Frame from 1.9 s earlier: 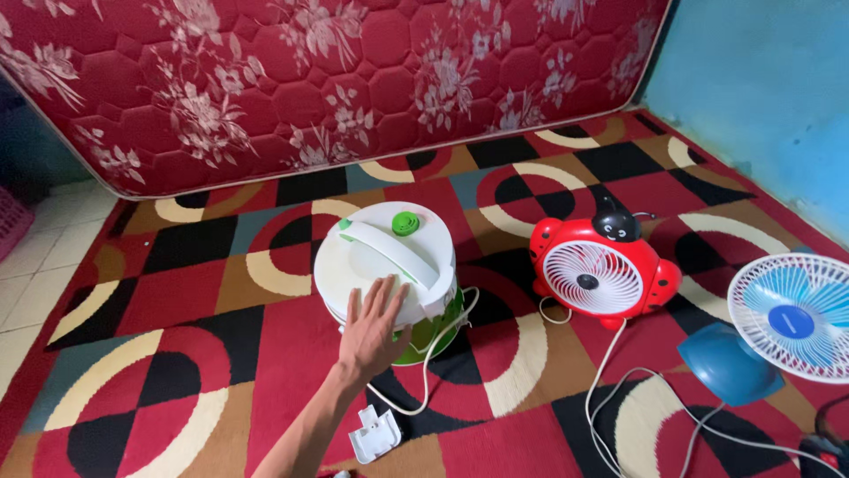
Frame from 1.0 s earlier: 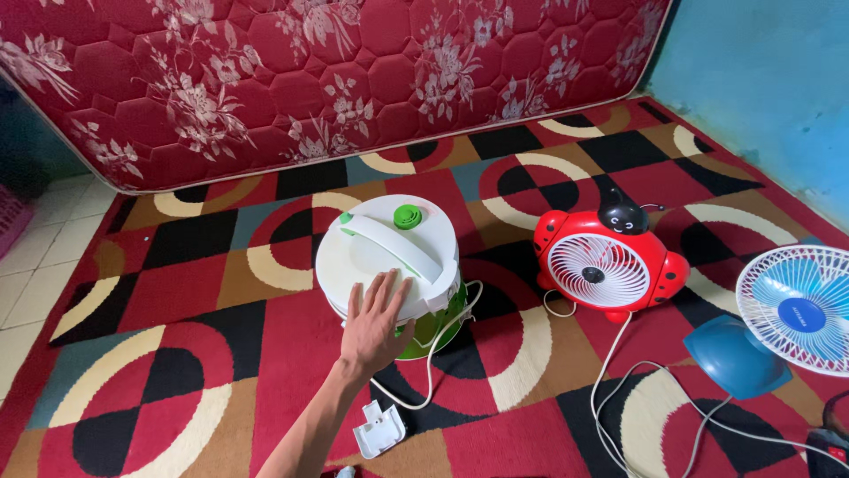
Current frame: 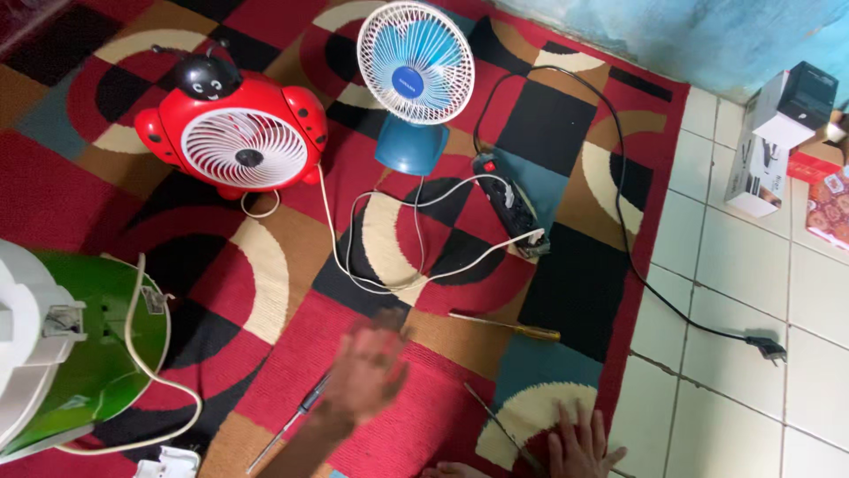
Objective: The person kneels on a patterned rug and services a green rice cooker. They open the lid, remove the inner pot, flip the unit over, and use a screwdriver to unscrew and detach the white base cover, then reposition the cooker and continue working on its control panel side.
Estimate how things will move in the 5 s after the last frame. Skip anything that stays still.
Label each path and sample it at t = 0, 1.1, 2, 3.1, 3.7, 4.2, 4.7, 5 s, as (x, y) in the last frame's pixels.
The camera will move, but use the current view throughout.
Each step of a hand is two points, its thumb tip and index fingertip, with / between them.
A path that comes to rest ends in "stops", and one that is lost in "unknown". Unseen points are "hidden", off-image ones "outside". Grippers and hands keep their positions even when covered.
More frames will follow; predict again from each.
green and white rice cooker: (64, 348) outside (38, 345) (17, 365) (23, 356) stops
green-handled screwdriver: (511, 436) (190, 330) (185, 309) (143, 449) (63, 311) outside outside outside
left hand: (402, 365)/(400, 326) (91, 338)/outside outside (19, 380)/outside (50, 347)/outside (46, 344)/outside (41, 339)/outside (39, 339)/outside
right hand: (543, 432)/(552, 395) (164, 287)/(162, 311) (164, 308)/(146, 300) (125, 442)/(109, 426) (100, 298)/(105, 289) (17, 294)/(41, 277) (13, 279)/(39, 264) (11, 262)/(35, 258)

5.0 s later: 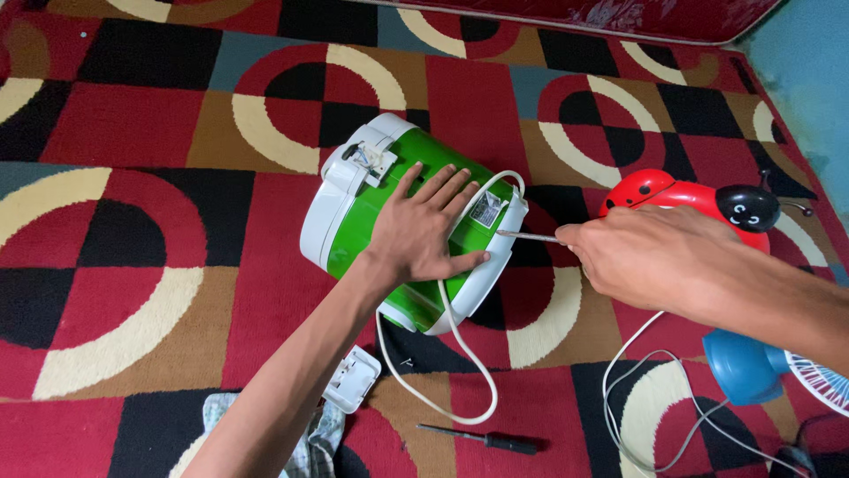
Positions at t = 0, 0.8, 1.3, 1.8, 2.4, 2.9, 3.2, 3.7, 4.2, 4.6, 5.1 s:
green and white rice cooker: (413, 223) (407, 224) (411, 228) (426, 232) (412, 243) (416, 247) (416, 252) (420, 250) (418, 266) (449, 263) (453, 266)
green-handled screwdriver: (562, 240) (546, 137) (515, 161) (566, 139) (614, 172) (632, 176) (635, 169) (652, 198) (622, 203) (661, 219) (625, 223)
left hand: (486, 259)/(470, 181) (499, 266)/(477, 186) (502, 277)/(476, 189) (538, 273)/(505, 188) (519, 270)/(480, 196) (516, 269)/(485, 174) (522, 270)/(485, 184) (516, 268)/(479, 187) (527, 265)/(477, 189) (549, 232)/(532, 178) (530, 230)/(517, 171)
right hand: (595, 249)/(570, 238) (539, 172)/(547, 185) (521, 183)/(536, 193) (563, 181)/(566, 189) (595, 210)/(595, 205) (571, 212)/(559, 216) (569, 214)/(567, 222) (586, 230)/(567, 221) (571, 243)/(562, 237) (604, 237)/(601, 236) (585, 229)/(578, 224)

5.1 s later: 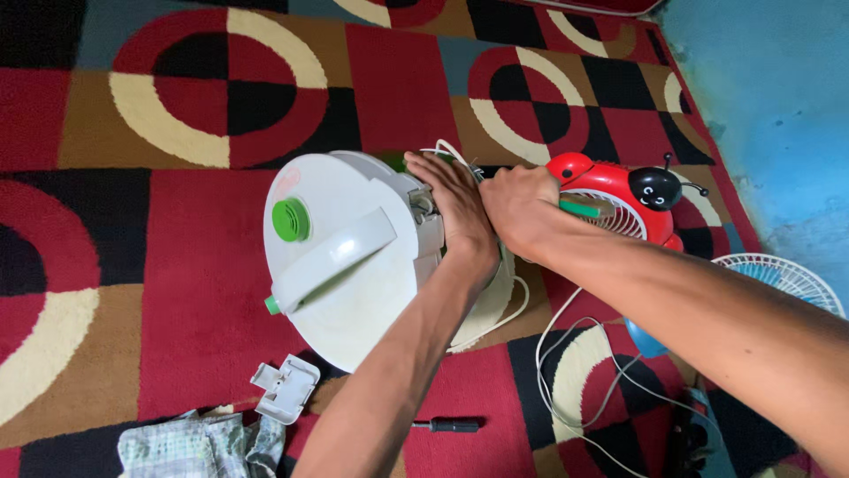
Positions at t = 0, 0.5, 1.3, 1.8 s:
green and white rice cooker: (385, 259) (348, 281) (314, 247) (311, 242)
green-handled screwdriver: (550, 203) (636, 210) (441, 374) (434, 391)
left hand: (459, 216)/(444, 157) (439, 251)/(363, 170) (364, 204)/(327, 138) (333, 185)/(322, 115)
right hand: (513, 211)/(508, 205) (615, 212)/(609, 197) (431, 326)/(410, 319) (425, 335)/(399, 335)

